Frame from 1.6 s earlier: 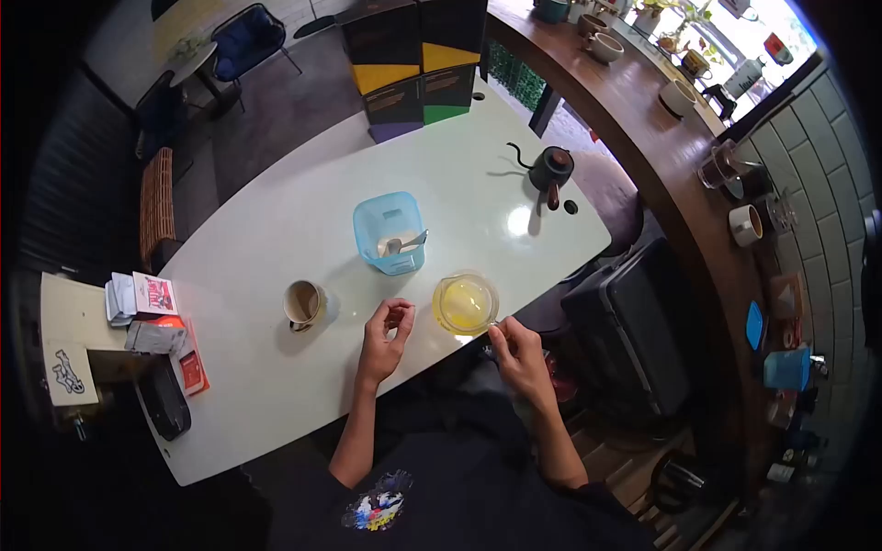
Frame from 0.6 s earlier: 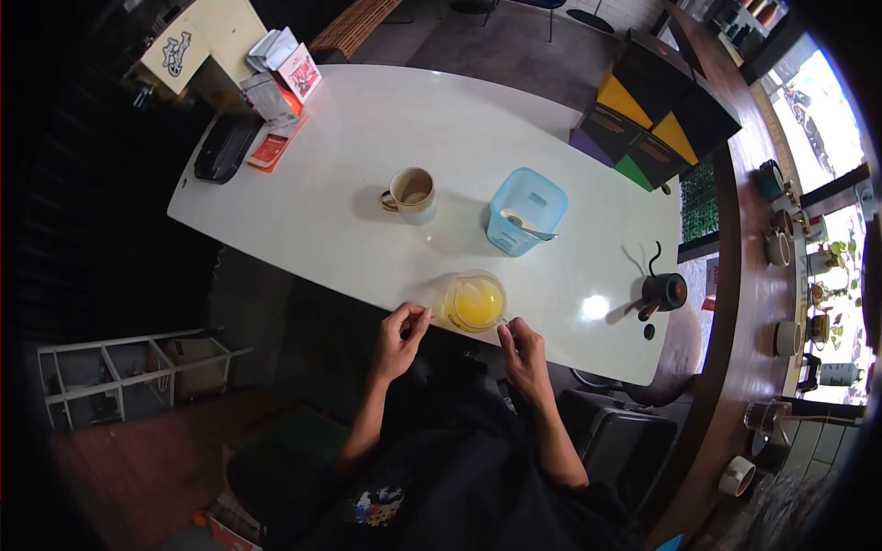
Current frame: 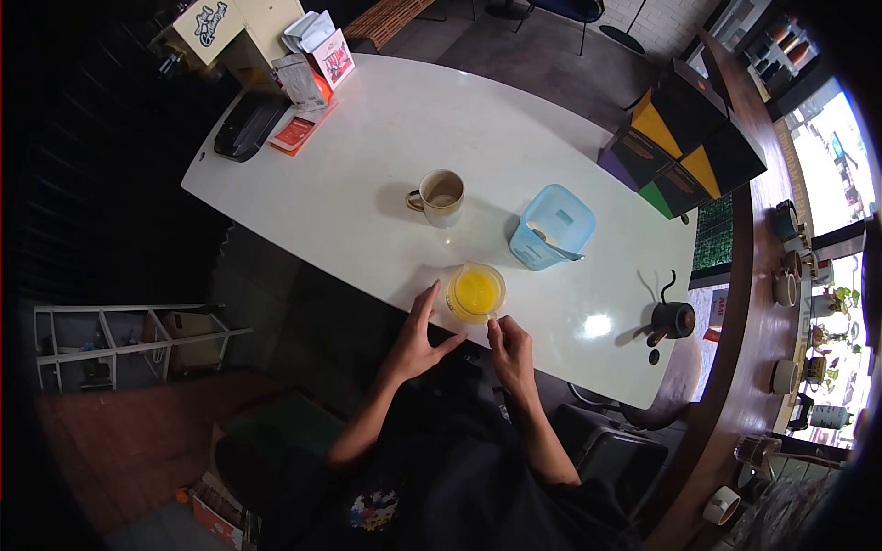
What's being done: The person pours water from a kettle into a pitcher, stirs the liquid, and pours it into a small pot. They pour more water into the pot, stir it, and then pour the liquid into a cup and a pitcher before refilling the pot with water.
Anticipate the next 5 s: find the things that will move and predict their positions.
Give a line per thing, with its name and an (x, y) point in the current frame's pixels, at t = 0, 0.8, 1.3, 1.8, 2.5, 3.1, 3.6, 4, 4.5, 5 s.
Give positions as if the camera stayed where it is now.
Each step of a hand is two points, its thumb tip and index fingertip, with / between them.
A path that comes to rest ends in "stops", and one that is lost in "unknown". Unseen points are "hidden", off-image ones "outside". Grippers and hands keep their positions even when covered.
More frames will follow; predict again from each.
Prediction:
small glass pitcher of yellow liquid: (474, 292) (486, 304) (519, 318) (553, 325) (575, 378) outside outside outside stops
left hand: (462, 337)/(438, 282) (490, 338)/(467, 275) (518, 338)/(497, 276) (543, 358)/(540, 353) (549, 374)/(532, 381) (523, 543)/(507, 535) outside outside stops
right hand: (492, 320)/(492, 334) (505, 337)/(505, 354) (532, 350)/(524, 366) (539, 360)/(537, 355) (562, 469)/(561, 464) outside outside outside outside outside

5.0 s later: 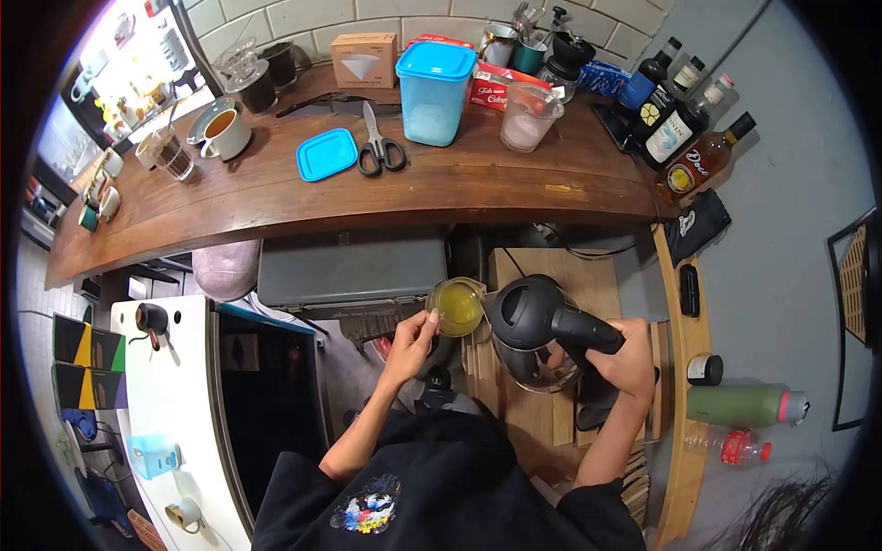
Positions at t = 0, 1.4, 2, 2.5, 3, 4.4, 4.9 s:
small glass pitcher of yellow liquid: (456, 307) (464, 307) (448, 300) (428, 303) (402, 308) (202, 527) outside
steel and black electric kettle: (537, 331) (542, 328) (566, 291) (560, 293) (556, 296) hidden hidden
left hand: (436, 313)/(433, 336) (440, 315)/(437, 337) (421, 311)/(422, 332) (400, 314)/(402, 338) (375, 327)/(381, 347) (213, 546)/(228, 550) outside
right hand: (590, 350)/(595, 348) (589, 344)/(594, 340) (598, 320)/(599, 324) (577, 322)/(581, 319) (567, 328)/(571, 326) (220, 521)/(182, 490) outside

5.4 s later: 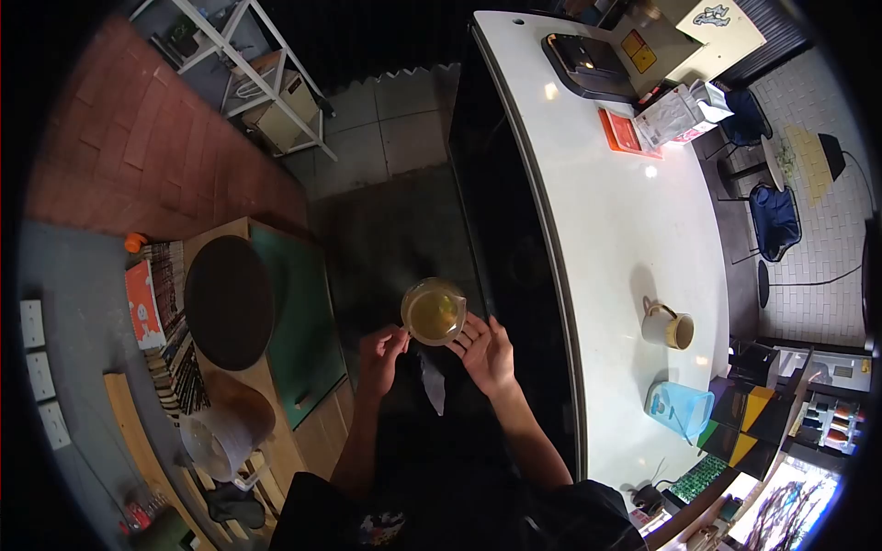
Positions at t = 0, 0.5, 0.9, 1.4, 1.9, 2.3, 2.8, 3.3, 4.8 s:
small glass pitcher of yellow liquid: (434, 311) (427, 278) (530, 281) (611, 331) (622, 338) stops
small black gooseneck pot: (646, 499) (646, 499) (646, 499) (646, 499) (646, 499) (646, 499) (646, 499) (639, 496) (713, 387)
round black pot lid with wooden knob: (655, 507) (655, 507) (655, 507) (655, 507) (655, 507) (655, 507) (653, 507) (646, 504) (715, 382)
left hand: (403, 331)/(405, 346) (409, 298)/(395, 312) (514, 289)/(499, 302) (605, 336)/(584, 342) (611, 345)/(598, 353) (615, 338)/(609, 329) (616, 430)/(616, 424) (629, 487)/(612, 485) (613, 352)/(611, 339)
right hand: (494, 316)/(458, 310) (468, 307)/(443, 302) (540, 341)/(530, 335) (573, 409)/(568, 402) (578, 419)/(573, 413) (626, 504)/(621, 509) (645, 493)/(635, 490) (632, 507)/(632, 514) (682, 412)/(724, 383)

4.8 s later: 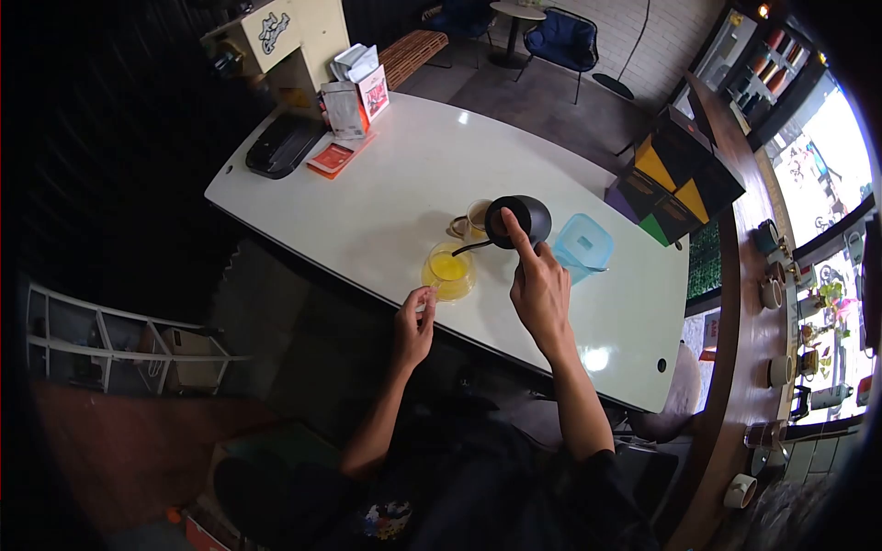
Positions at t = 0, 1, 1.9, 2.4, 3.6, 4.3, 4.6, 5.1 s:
small black gooseneck pot: (518, 223) (488, 216) (547, 317) (551, 317) (394, 361) (317, 387) (362, 389) (388, 357)
round black pot lid with wooden knob: (509, 220) (473, 230) (554, 312) (557, 314) (537, 316) (523, 321) hidden hidden
left hand: (435, 299)/(433, 291) (442, 296)/(427, 273) (524, 359)/(534, 360) (542, 340)/(549, 355) (363, 381)/(384, 403) (319, 403)/(335, 410) (361, 404)/(374, 408) (383, 368)/(398, 372)
right hand: (530, 269)/(510, 212) (509, 268)/(461, 234) (541, 345)/(570, 314) (555, 327)/(571, 307) (524, 320)/(539, 299) (385, 352)/(383, 342) (409, 291)/(399, 285) (407, 272)/(396, 273)

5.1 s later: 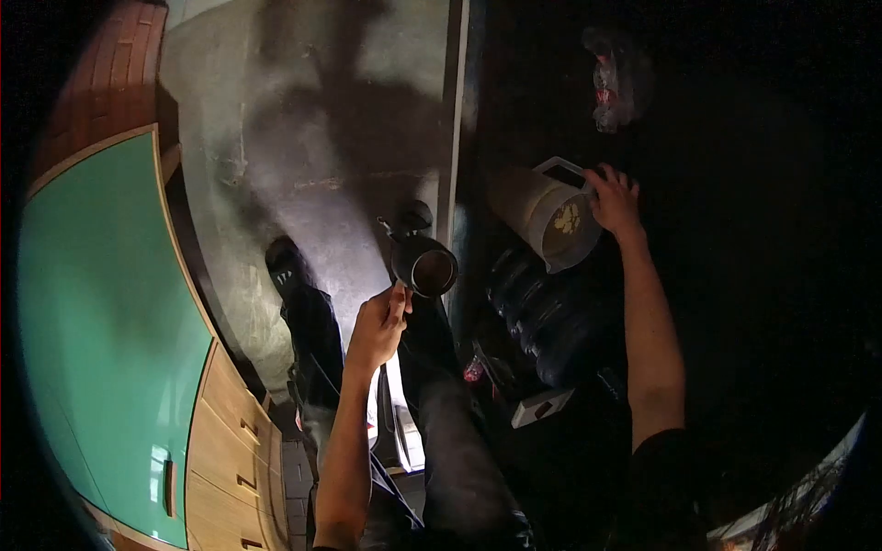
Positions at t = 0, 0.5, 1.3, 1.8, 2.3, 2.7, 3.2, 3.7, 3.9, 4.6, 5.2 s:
small black gooseneck pot: (425, 266) (444, 239) (463, 216) (456, 218) (461, 208) (463, 201) (449, 195) (383, 192) (309, 204) (218, 242) (217, 235)
large translucent plastic jug: (549, 216) (546, 208) (540, 226) (538, 232) (536, 231) (537, 230) (528, 230) (505, 249) (458, 277) (360, 324) (352, 324)
left hand: (399, 283)/(407, 307) (426, 259)/(428, 280) (443, 229)/(441, 249) (441, 231)/(440, 248) (446, 221)/(443, 239) (446, 214)/(445, 236) (428, 208)/(429, 232) (344, 215)/(359, 248) (268, 238)/(294, 270) (187, 280)/(215, 308) (187, 272)/(217, 303)
right hand: (598, 201)/(588, 171) (593, 190)/(597, 177) (586, 222)/(588, 209) (585, 229)/(585, 239) (578, 233)/(580, 248) (573, 246)/(576, 254) (562, 257)/(562, 267) (556, 288)/(557, 314) (525, 329)/(520, 357) (420, 413)/(428, 432) (411, 415)/(426, 434)

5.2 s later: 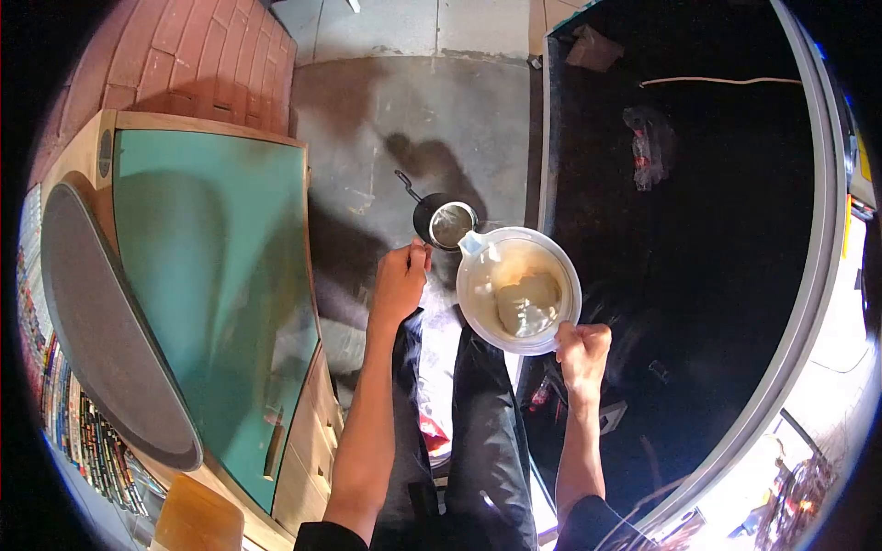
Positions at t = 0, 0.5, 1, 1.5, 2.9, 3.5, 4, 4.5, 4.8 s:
small black gooseneck pot: (445, 222) (447, 223) (451, 220) (453, 219) (465, 221) (484, 239) (552, 326) (661, 449) (721, 474)
large translucent plastic jug: (518, 289) (524, 291) (521, 289) (522, 288) (535, 294) (564, 335) (661, 469) outside outside
left hand: (418, 239)/(422, 269) (419, 241)/(428, 270) (421, 236)/(435, 268) (422, 237)/(438, 270) (439, 240)/(451, 271) (453, 266)/(451, 291) (494, 347)/(489, 395) (594, 498)/(569, 521) (682, 515)/(644, 545)
right hand: (563, 330)/(566, 350) (569, 329)/(568, 350) (570, 330)/(564, 351) (568, 327)/(567, 350) (580, 330)/(575, 356) (604, 375)/(592, 391) (668, 507)/(648, 525) outside outside

